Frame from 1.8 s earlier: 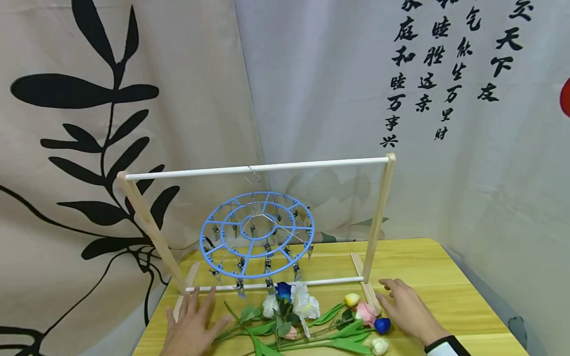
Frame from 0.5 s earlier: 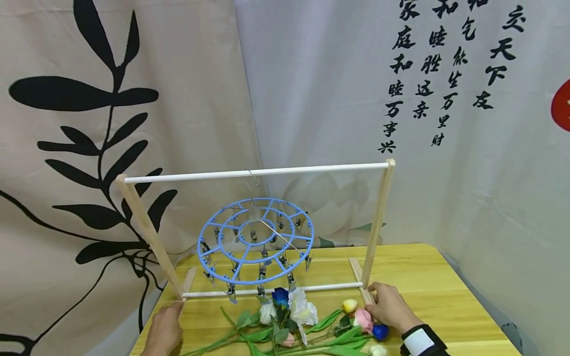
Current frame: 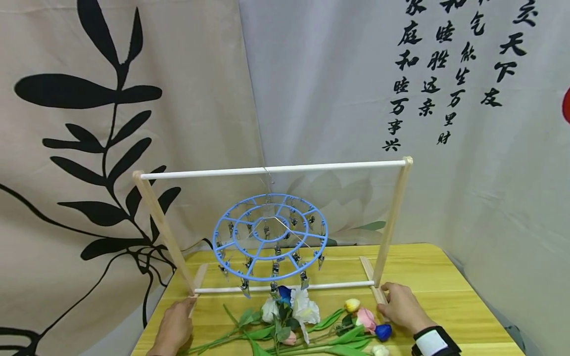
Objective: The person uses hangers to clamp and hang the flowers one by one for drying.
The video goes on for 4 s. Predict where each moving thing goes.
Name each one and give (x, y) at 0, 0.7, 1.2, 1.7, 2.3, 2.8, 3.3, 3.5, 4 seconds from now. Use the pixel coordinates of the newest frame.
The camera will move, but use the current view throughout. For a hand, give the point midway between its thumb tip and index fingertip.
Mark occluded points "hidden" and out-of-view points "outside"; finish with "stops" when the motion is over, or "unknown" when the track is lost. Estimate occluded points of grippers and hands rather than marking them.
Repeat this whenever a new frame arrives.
wooden rack with white rails: (274, 169) (300, 167) (317, 165) stops
round blue clip hanger: (270, 233) (291, 233) (309, 228) stops
pale blue tulip: (253, 344) (253, 344) (253, 344) (253, 344) (253, 344) (259, 348) (260, 336) (261, 332) (265, 321)
left hand: (189, 310) (208, 308) (220, 306) (223, 307) (241, 336) (249, 331) (246, 312) (247, 307) (257, 302)
right hand: (375, 298) (395, 297) (406, 296) (409, 294) (391, 295) (360, 309) (347, 316) (340, 317) (325, 318)

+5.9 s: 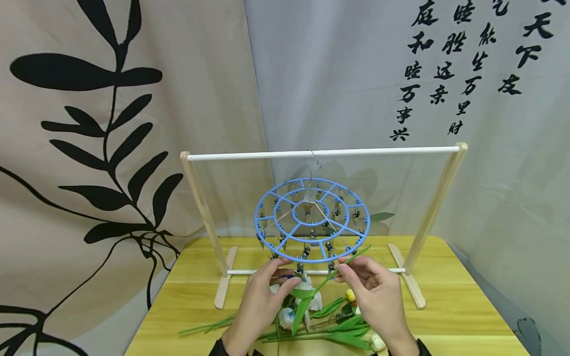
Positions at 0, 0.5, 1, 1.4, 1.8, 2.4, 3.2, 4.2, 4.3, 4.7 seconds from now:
pale blue tulip: (310, 295) (311, 292) (308, 289) (306, 289) (303, 286) (304, 284) (301, 286) (276, 281) (275, 279) (272, 272)
left hand: (295, 269) (303, 273) (301, 273) (300, 273) (300, 271) (299, 268) (298, 269) (274, 258) (273, 256) (267, 250)
right hand: (336, 267) (336, 265) (333, 267) (335, 269) (331, 270) (330, 271) (324, 279) (317, 307) (311, 315) (286, 347)

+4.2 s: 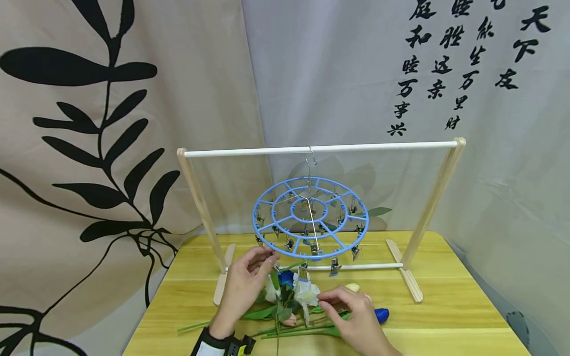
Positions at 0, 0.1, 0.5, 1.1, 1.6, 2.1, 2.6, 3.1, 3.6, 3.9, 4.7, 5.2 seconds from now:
pale blue tulip: (274, 277) (274, 275) (269, 270) (261, 268) (261, 269) (275, 270) (281, 268) stops
dark blue rose: (285, 294) (285, 294) (285, 294) (284, 294) (283, 290) (290, 284) (303, 286) (309, 303) (315, 307) (316, 306) (319, 306) (321, 301)
left hand: (272, 255) (271, 253) (265, 247) (264, 247) (266, 249) (269, 251) (260, 260) (297, 294) (309, 306) (309, 306) (307, 287) (307, 273)
right hand: (314, 302) (309, 310) (284, 342) outside (266, 349) (291, 313) (325, 293) (339, 288) (336, 288) (338, 284) (343, 275) (341, 272)

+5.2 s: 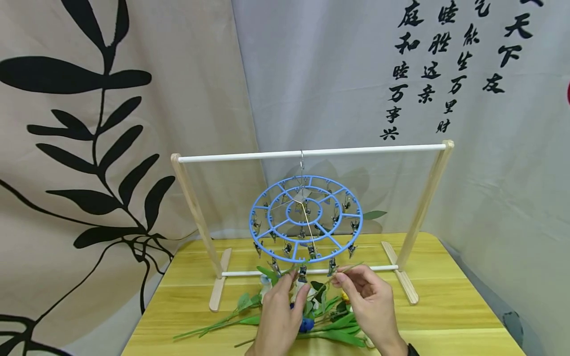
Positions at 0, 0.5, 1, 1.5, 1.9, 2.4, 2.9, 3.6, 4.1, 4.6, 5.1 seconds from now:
dark blue rose: (314, 305) (310, 304) (305, 303) (299, 298) (297, 293) (297, 290) (294, 291) (295, 291) (294, 292) (283, 295) (269, 286)
left hand: (301, 277) (301, 269) (299, 272) (292, 271) (290, 272) (286, 272) (287, 274) (289, 271) (290, 271) (281, 268) (267, 258)
right hand: (335, 275) (331, 275) (328, 277) (323, 278) (318, 282) (319, 286) (315, 287) (314, 287) (309, 287) (311, 293) (312, 312)

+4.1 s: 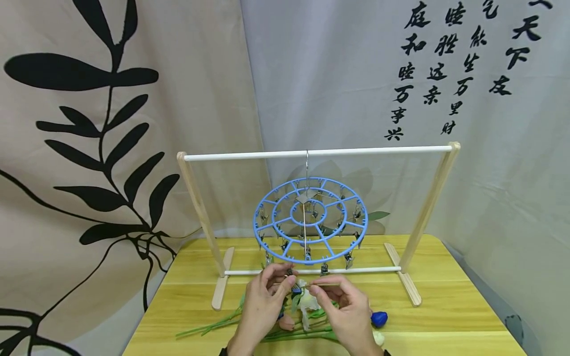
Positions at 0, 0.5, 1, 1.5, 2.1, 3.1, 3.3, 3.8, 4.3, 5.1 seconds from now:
dark blue rose: (297, 291) (285, 294) (273, 284) (264, 274) (260, 266) (265, 264) stops
cream white tulip: (331, 335) (331, 335) (331, 335) (331, 335) (306, 335) (311, 330) (313, 328) (323, 304) (323, 296) (329, 297)
left hand: (293, 271) (284, 267) (270, 257) (260, 249) (257, 242) (249, 253) (246, 261) (264, 280) (303, 276) (318, 269)
right hand: (312, 287) (313, 292) (314, 311) (304, 322) (313, 338) (317, 327) (316, 319) (318, 294) (329, 285) (333, 282)

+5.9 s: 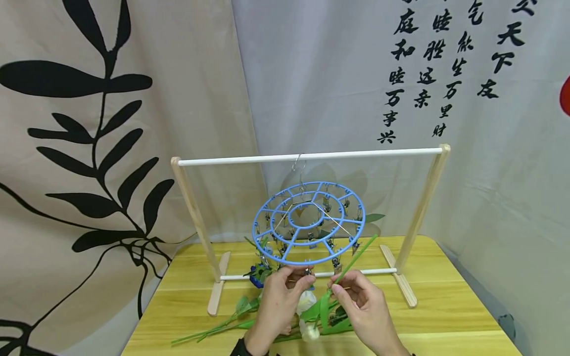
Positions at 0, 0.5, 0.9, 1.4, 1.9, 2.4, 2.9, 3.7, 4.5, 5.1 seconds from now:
cream white tulip: (325, 299) (317, 298) (312, 300) (308, 297) (303, 296) (301, 293) (299, 292) (299, 291) (281, 287) (271, 280)
left hand: (311, 273) (304, 273) (303, 273) (302, 273) (298, 271) (297, 271) (298, 272) (297, 272) (283, 267) (272, 255)
right hand: (329, 284) (326, 283) (323, 284) (320, 283) (317, 286) (310, 288) (308, 286) (305, 289) (307, 317) (306, 334)

